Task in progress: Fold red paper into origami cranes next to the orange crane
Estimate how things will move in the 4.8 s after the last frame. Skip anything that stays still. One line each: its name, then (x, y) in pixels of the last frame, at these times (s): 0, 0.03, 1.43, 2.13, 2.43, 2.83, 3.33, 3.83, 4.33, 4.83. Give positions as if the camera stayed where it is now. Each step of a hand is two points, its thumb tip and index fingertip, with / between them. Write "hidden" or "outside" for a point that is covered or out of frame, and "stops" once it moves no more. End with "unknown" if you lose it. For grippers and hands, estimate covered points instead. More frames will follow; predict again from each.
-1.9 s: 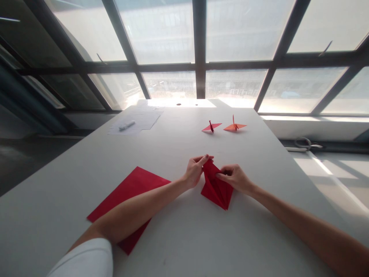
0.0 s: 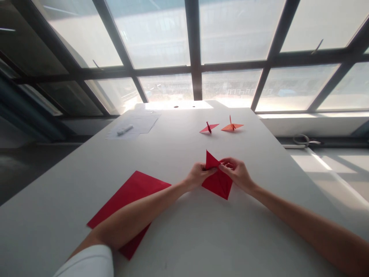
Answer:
partly folded red origami paper: (216, 177) (217, 179) (211, 164) (208, 162) (209, 162) (210, 164) (212, 162) (218, 160) stops
left hand: (218, 169)/(219, 172) (219, 170)/(219, 173) (207, 158)/(209, 161) (204, 156)/(206, 158) (204, 155)/(206, 157) (195, 147)/(198, 149) (192, 146)/(198, 146) (199, 151)/(198, 147) (198, 150)/(199, 147) (197, 147)/(199, 148)
right hand: (221, 165)/(220, 165) (221, 165)/(220, 166) (216, 172)/(215, 174) (217, 169)/(214, 177) (217, 171)/(216, 180) (217, 173)/(218, 182) (219, 171)/(220, 180) (228, 166)/(229, 174) (230, 166)/(231, 173) (232, 167)/(233, 174)

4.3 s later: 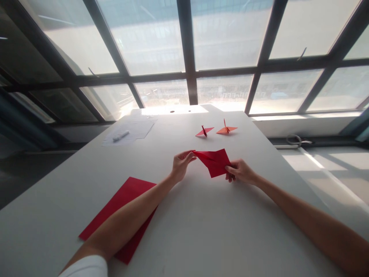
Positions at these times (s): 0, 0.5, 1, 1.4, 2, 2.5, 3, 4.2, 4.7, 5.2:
partly folded red origami paper: (214, 162) (216, 161) (227, 163) (232, 166) (230, 166) (229, 168) (227, 168) (228, 165) (230, 176) (229, 174)
left hand: (193, 154)/(194, 151) (193, 151)/(194, 151) (208, 149)/(211, 151) (215, 149)/(217, 150) (212, 147)/(213, 150) (227, 162)/(231, 162) (217, 151)/(222, 153) (226, 160)/(228, 162) (231, 170)/(232, 171) (232, 168)/(231, 170)
right hand: (225, 168)/(226, 175) (227, 168)/(228, 175) (236, 172)/(237, 179) (241, 176)/(241, 183) (242, 177)/(241, 183) (238, 177)/(237, 184) (236, 178)/(236, 187) (237, 175)/(234, 184) (240, 168)/(234, 169) (233, 169)/(232, 169)

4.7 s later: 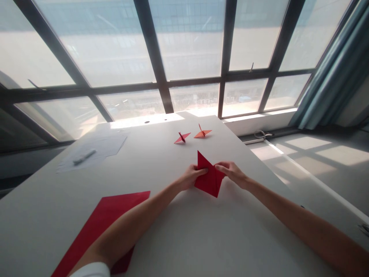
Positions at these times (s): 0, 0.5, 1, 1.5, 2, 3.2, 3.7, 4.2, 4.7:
partly folded red origami paper: (209, 176) (208, 175) (209, 177) (210, 179) (211, 181) (211, 187) stops
left hand: (209, 170)/(210, 171) (209, 168)/(210, 171) (204, 168)/(204, 165) (211, 185)/(214, 166) (211, 186)/(214, 168) (210, 191)/(219, 173) stops
right hand: (216, 167)/(212, 169) (211, 169)/(210, 170) (212, 170)/(210, 168) (215, 172)/(212, 167) (214, 171)/(210, 169) (215, 160)/(213, 161) (223, 167)/(212, 166) stops

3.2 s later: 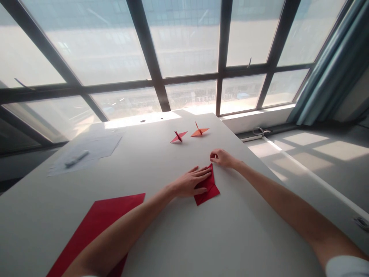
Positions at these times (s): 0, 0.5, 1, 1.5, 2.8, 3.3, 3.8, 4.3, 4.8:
partly folded red origami paper: (208, 187) (209, 187) (208, 187) (208, 187) (208, 186) (207, 184) (207, 185) (206, 179) (206, 182)
left hand: (207, 192)/(216, 173) (207, 192)/(215, 173) (207, 191)/(215, 173) (207, 191)/(215, 173) (207, 192)/(215, 173) (204, 182)/(212, 170) (207, 187)/(213, 170) (210, 194)/(211, 166) (203, 176)/(208, 165)
right hand: (212, 159)/(211, 160) (220, 166)/(209, 166) (222, 165)/(211, 163) (220, 167)/(209, 166) (221, 163)/(213, 158) (211, 174)/(206, 165) (210, 181)/(206, 165) (209, 180)/(204, 166) (210, 179)/(204, 162)

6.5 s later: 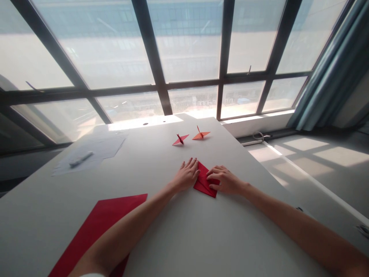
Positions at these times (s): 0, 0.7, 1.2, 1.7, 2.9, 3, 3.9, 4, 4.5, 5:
partly folded red origami paper: (204, 181) (208, 182) (208, 183) (209, 183) (206, 187) (206, 187) (208, 188) (208, 188) (207, 184) (210, 184)
left hand: (200, 172)/(202, 161) (203, 179)/(207, 166) (204, 178)/(208, 166) (202, 173)/(206, 164) (204, 177)/(210, 169) (205, 178)/(210, 170) (206, 182)/(212, 170) (206, 181)/(212, 170) (198, 171)/(199, 161) (207, 179)/(213, 175)
right hand: (210, 186)/(206, 182) (215, 175)/(210, 172) (218, 167)/(212, 163) (217, 171)/(212, 168) (211, 184)/(208, 182) (211, 183)/(208, 182) (211, 183)/(208, 182) (211, 186)/(208, 185) (212, 185)/(208, 185) (214, 180)/(209, 180)

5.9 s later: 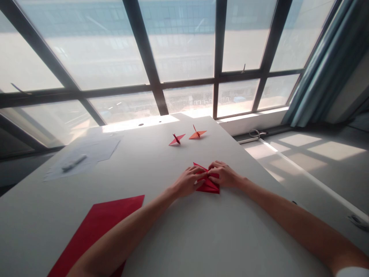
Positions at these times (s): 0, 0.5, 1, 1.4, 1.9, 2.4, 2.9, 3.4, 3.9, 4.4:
partly folded red origami paper: (208, 181) (207, 179) (205, 175) (205, 175) (205, 174) (205, 171) (204, 171) (204, 170) (204, 172) (204, 168)
left hand: (206, 181)/(213, 174) (203, 180)/(210, 171) (205, 185)/(210, 172) (206, 195)/(212, 171) (205, 181)/(210, 172) (198, 171)/(204, 167) (199, 170)/(204, 165) (201, 178)/(209, 165) (199, 169)/(203, 164) (198, 168)/(202, 162)
right hand: (211, 178)/(208, 177) (211, 177)/(208, 176) (211, 175)/(207, 174) (212, 174)/(207, 173) (211, 171)/(206, 170) (212, 169)/(208, 160) (210, 179)/(204, 166) (210, 172)/(204, 167) (208, 175)/(205, 158) (206, 176)/(205, 156)

